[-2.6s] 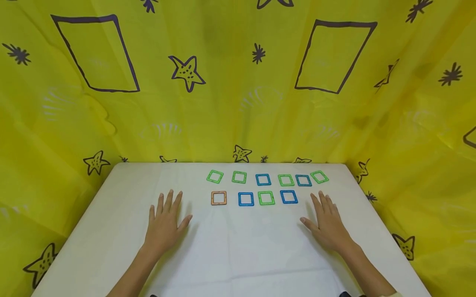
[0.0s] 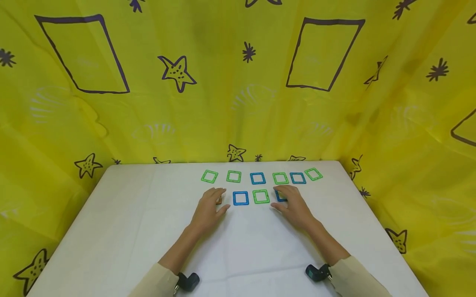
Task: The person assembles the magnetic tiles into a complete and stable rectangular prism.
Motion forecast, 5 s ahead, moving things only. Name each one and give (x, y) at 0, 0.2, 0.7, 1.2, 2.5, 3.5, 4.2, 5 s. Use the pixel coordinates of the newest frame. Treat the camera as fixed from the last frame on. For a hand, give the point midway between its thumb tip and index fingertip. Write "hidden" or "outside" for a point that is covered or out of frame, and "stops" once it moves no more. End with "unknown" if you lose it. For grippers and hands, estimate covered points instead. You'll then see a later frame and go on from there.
left hand: (231, 198) (234, 197) (240, 195) (244, 195) stops
right hand: (276, 197) (274, 196) (269, 195) (266, 195) (263, 197) (262, 197) stops

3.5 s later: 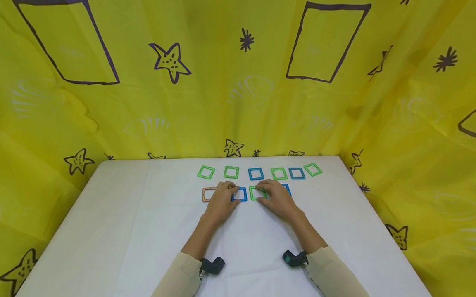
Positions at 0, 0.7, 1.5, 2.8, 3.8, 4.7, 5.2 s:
left hand: (243, 194) (244, 194) (244, 194) (244, 194) (243, 194) (220, 187) (217, 193)

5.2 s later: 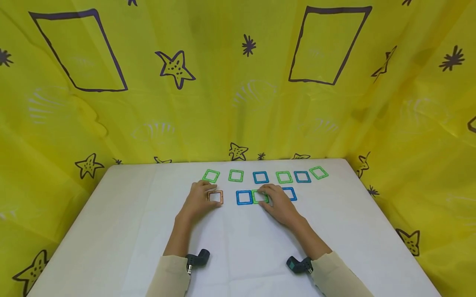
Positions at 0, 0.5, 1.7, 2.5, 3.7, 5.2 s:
orange square magnetic tile: (216, 197) (215, 197) (214, 193) (215, 190) (231, 189) (236, 193)
left hand: (222, 195) (220, 197) (219, 193) (221, 192) (236, 191) (240, 193)

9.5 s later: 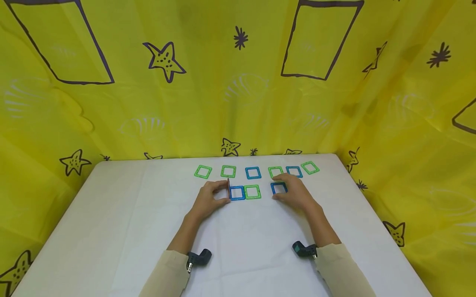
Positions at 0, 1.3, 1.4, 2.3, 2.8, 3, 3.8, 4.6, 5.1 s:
blue square magnetic tile: (280, 189) (280, 189) (280, 189) (280, 190) (279, 188) (279, 188) (273, 188) (259, 188) (252, 189)
right hand: (276, 188) (285, 189) (285, 189) (285, 189) (287, 187) (288, 185) (283, 187) (270, 187) (262, 188)

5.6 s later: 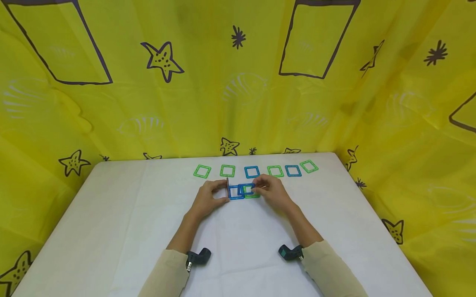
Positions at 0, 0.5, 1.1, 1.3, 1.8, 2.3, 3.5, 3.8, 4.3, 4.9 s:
right hand: (256, 188) (251, 190) (248, 192) stops

